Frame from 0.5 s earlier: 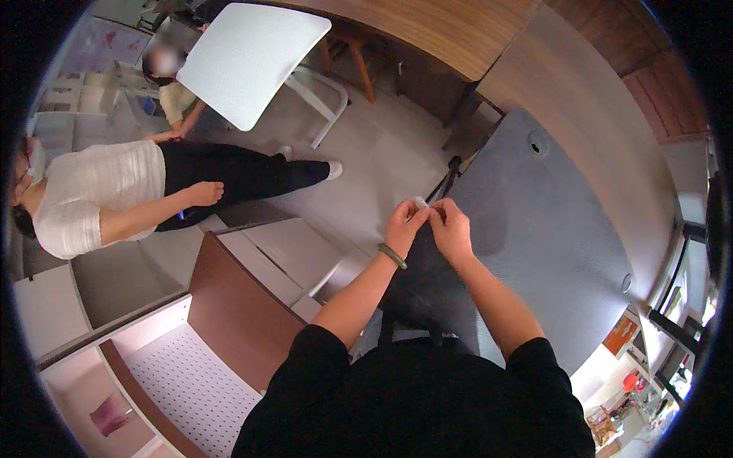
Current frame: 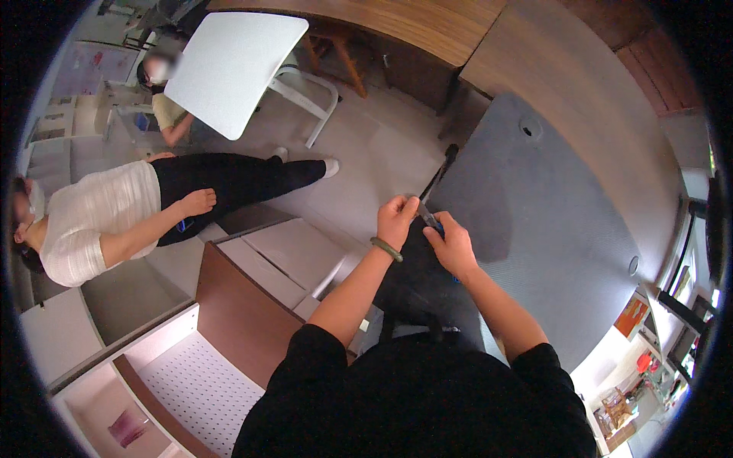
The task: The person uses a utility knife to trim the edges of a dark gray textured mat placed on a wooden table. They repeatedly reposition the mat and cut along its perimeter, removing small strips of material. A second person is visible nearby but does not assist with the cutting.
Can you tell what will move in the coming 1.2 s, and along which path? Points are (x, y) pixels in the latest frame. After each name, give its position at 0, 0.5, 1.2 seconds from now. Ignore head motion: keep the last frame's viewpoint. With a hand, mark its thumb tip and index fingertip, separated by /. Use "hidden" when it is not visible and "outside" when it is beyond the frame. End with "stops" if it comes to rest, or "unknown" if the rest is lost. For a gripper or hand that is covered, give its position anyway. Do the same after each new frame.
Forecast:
blue utility knife: (438, 231) (474, 231) (502, 151)
right hand: (426, 230)/(434, 220) (469, 229)/(475, 226) (499, 141)/(506, 149)

